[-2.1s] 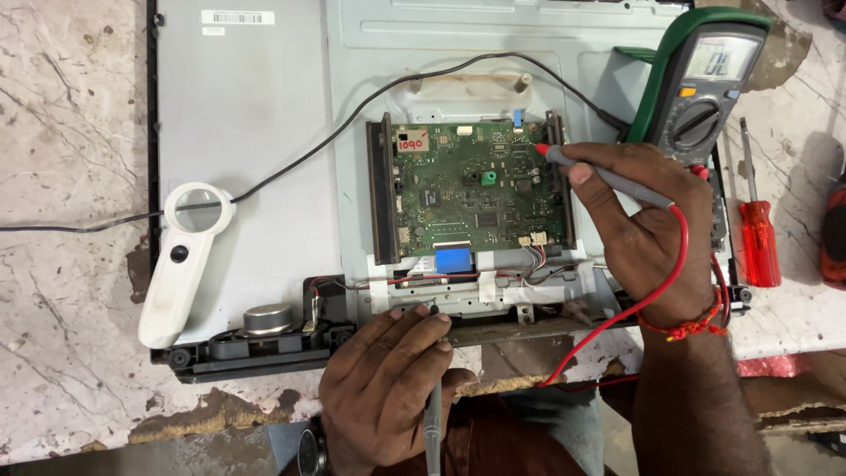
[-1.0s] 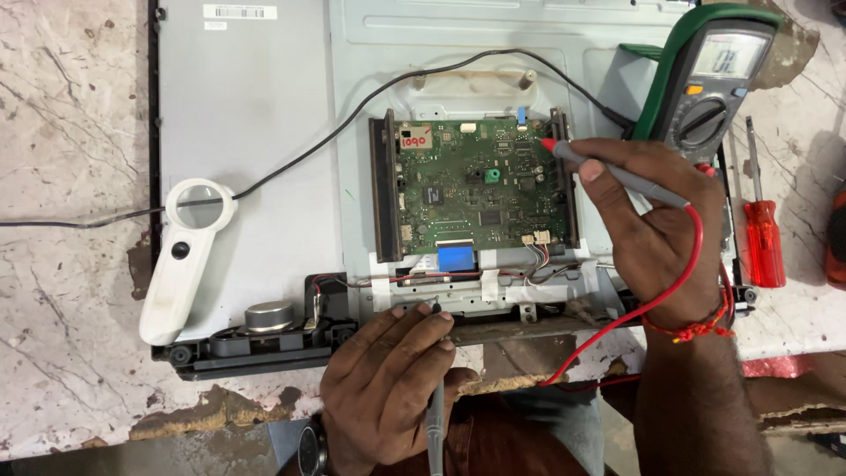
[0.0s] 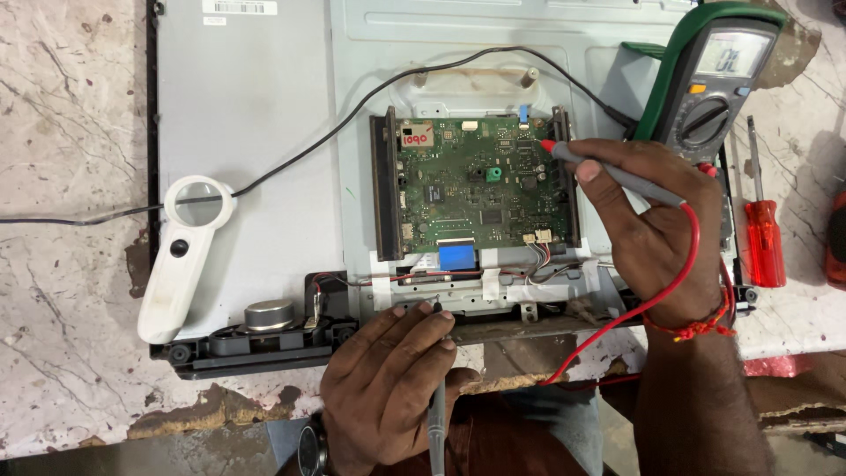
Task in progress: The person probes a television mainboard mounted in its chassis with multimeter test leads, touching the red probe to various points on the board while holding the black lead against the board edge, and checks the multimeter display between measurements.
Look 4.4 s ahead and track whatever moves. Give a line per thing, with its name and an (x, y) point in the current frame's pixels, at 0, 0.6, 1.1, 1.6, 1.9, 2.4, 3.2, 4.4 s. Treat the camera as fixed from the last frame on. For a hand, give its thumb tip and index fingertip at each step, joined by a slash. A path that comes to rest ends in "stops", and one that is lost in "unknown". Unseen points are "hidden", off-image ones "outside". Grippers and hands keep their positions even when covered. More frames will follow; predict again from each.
red-tipped grey multimeter probe with red lead: (612, 173) (609, 168) (597, 169) (596, 169) (597, 170) (598, 171) (601, 172) (567, 185)
right hand: (584, 168)/(580, 146) (582, 163)/(576, 139) (571, 166)/(563, 140) (571, 167)/(564, 140) (571, 169)/(564, 141) (573, 168)/(565, 142) (576, 168)/(569, 143) (545, 195)/(533, 155)

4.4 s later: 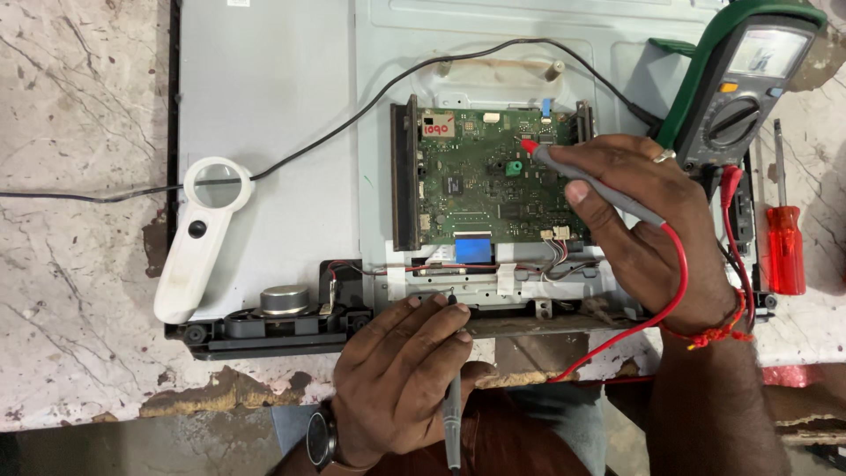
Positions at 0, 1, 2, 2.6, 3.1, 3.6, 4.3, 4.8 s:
red-tipped grey multimeter probe with red lead: (591, 181) (557, 191) (544, 190) (532, 190) (534, 192) (534, 195) (530, 203) (531, 203)
right hand: (568, 191)/(557, 150) (545, 206)/(525, 155) (528, 208)/(506, 155) (512, 206)/(495, 158) (518, 207)/(498, 160) (518, 209)/(496, 160) (514, 221)/(492, 168) (516, 216)/(495, 170)

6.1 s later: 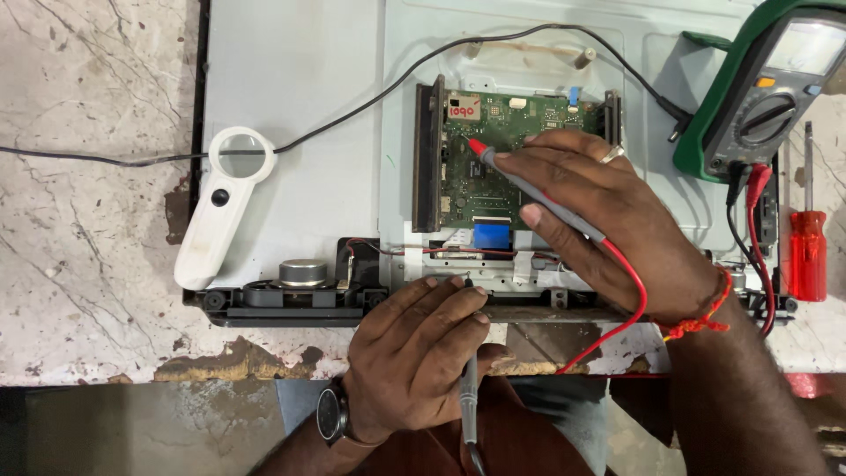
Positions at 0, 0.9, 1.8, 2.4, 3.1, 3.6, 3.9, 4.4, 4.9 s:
red-tipped grey multimeter probe with red lead: (535, 192) (535, 192) (583, 196) (582, 220) (570, 216) (570, 216) (572, 211) (567, 213) (564, 213)
right hand: (526, 219)/(503, 159) (524, 222)/(501, 158) (552, 197)/(543, 163) (549, 221)/(542, 189) (540, 220)/(529, 187) (539, 219)/(530, 189) (541, 215)/(529, 180) (539, 219)/(526, 183) (537, 220)/(523, 184)

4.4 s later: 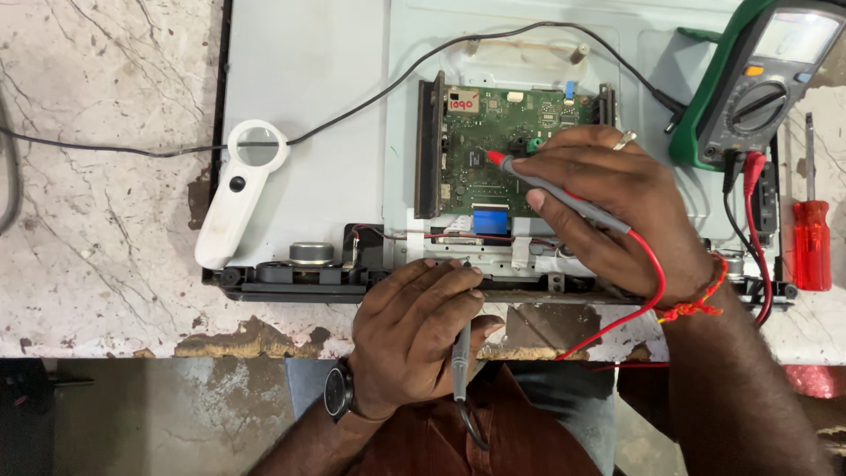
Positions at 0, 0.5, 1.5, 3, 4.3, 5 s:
red-tipped grey multimeter probe with red lead: (558, 192) (555, 192) (577, 206) (560, 234) (592, 228) (636, 229)
right hand: (532, 198)/(519, 164) (529, 199)/(515, 165) (534, 204)/(527, 177) (524, 244)/(511, 217) (540, 221)/(536, 205) (607, 234)/(588, 210)

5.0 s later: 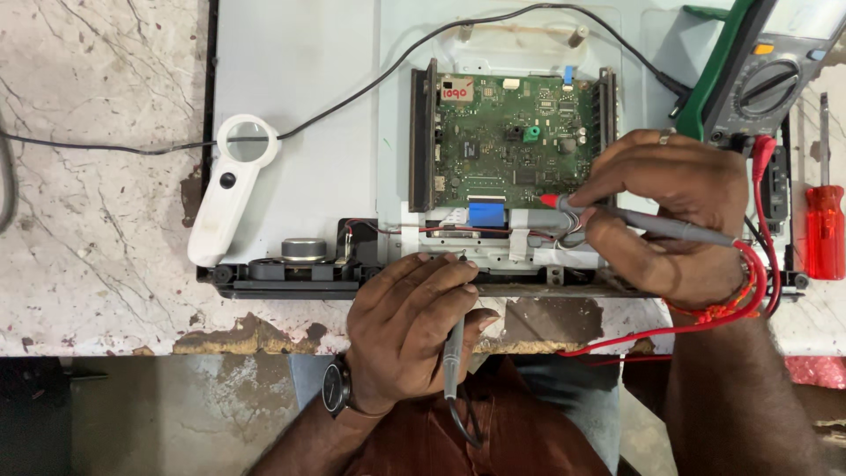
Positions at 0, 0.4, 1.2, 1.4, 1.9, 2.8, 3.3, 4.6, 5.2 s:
red-tipped grey multimeter probe with red lead: (637, 219) (660, 216) (643, 214) (636, 215) (653, 208) (793, 151) outside (619, 198) (498, 211)
left hand: (490, 317)/(467, 295) (491, 317)/(468, 294) (492, 319)/(469, 294) (491, 318)/(467, 293) (489, 315)/(466, 295) (478, 302)/(458, 288) (478, 302)/(456, 287) (481, 303)/(461, 293) (490, 310)/(469, 291)
right hand: (607, 225)/(587, 201) (623, 214)/(606, 193) (608, 212)/(592, 196) (597, 216)/(587, 197) (611, 207)/(601, 188) (764, 106)/(811, 97) (844, 127)/(826, 101) (563, 183)/(561, 164) (501, 225)/(477, 202)

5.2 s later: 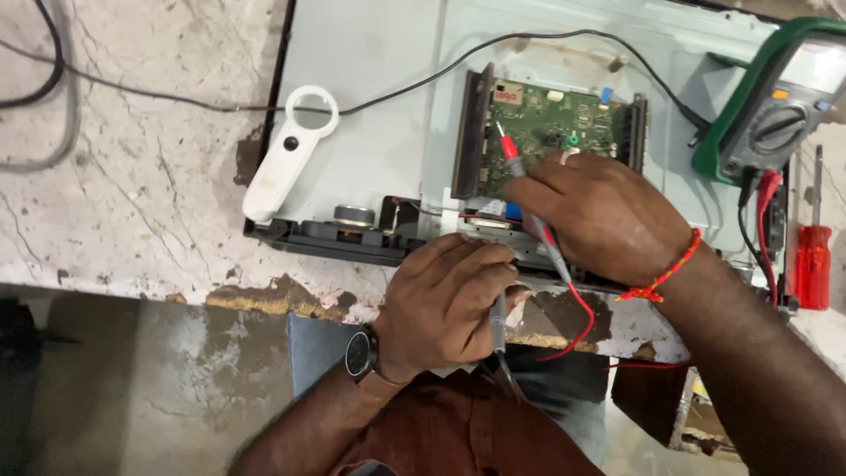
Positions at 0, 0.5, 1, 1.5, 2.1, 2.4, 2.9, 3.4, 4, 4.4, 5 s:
red-tipped grey multimeter probe with red lead: (533, 205) (526, 211) (594, 183) (544, 247) (544, 243) (547, 246) (545, 248) (566, 226) (656, 313) (512, 281) (500, 278)
black-tipped grey multimeter probe with black lead: (498, 304) (503, 309) (507, 310) (507, 308) (509, 306) (508, 305) (509, 307) (504, 308) (452, 316) (447, 309) (466, 313)
left hand: (519, 292)/(505, 270) (520, 291)/(508, 271) (509, 291)/(509, 273) (511, 295)/(512, 269) (503, 291)/(510, 268) (513, 293)/(510, 269) (510, 290)/(509, 269) (519, 289)/(507, 270) (500, 300)/(482, 268) (497, 323)/(477, 267) (497, 293)/(492, 263)
right hand: (533, 219)/(515, 194) (540, 218)/(512, 194) (556, 182)/(560, 167) (556, 245)/(518, 225) (550, 241)/(509, 211) (550, 242)/(526, 225) (560, 244)/(530, 224) (545, 231)/(560, 216) (643, 298)/(671, 258) (525, 307)/(534, 227) (712, 151)/outside

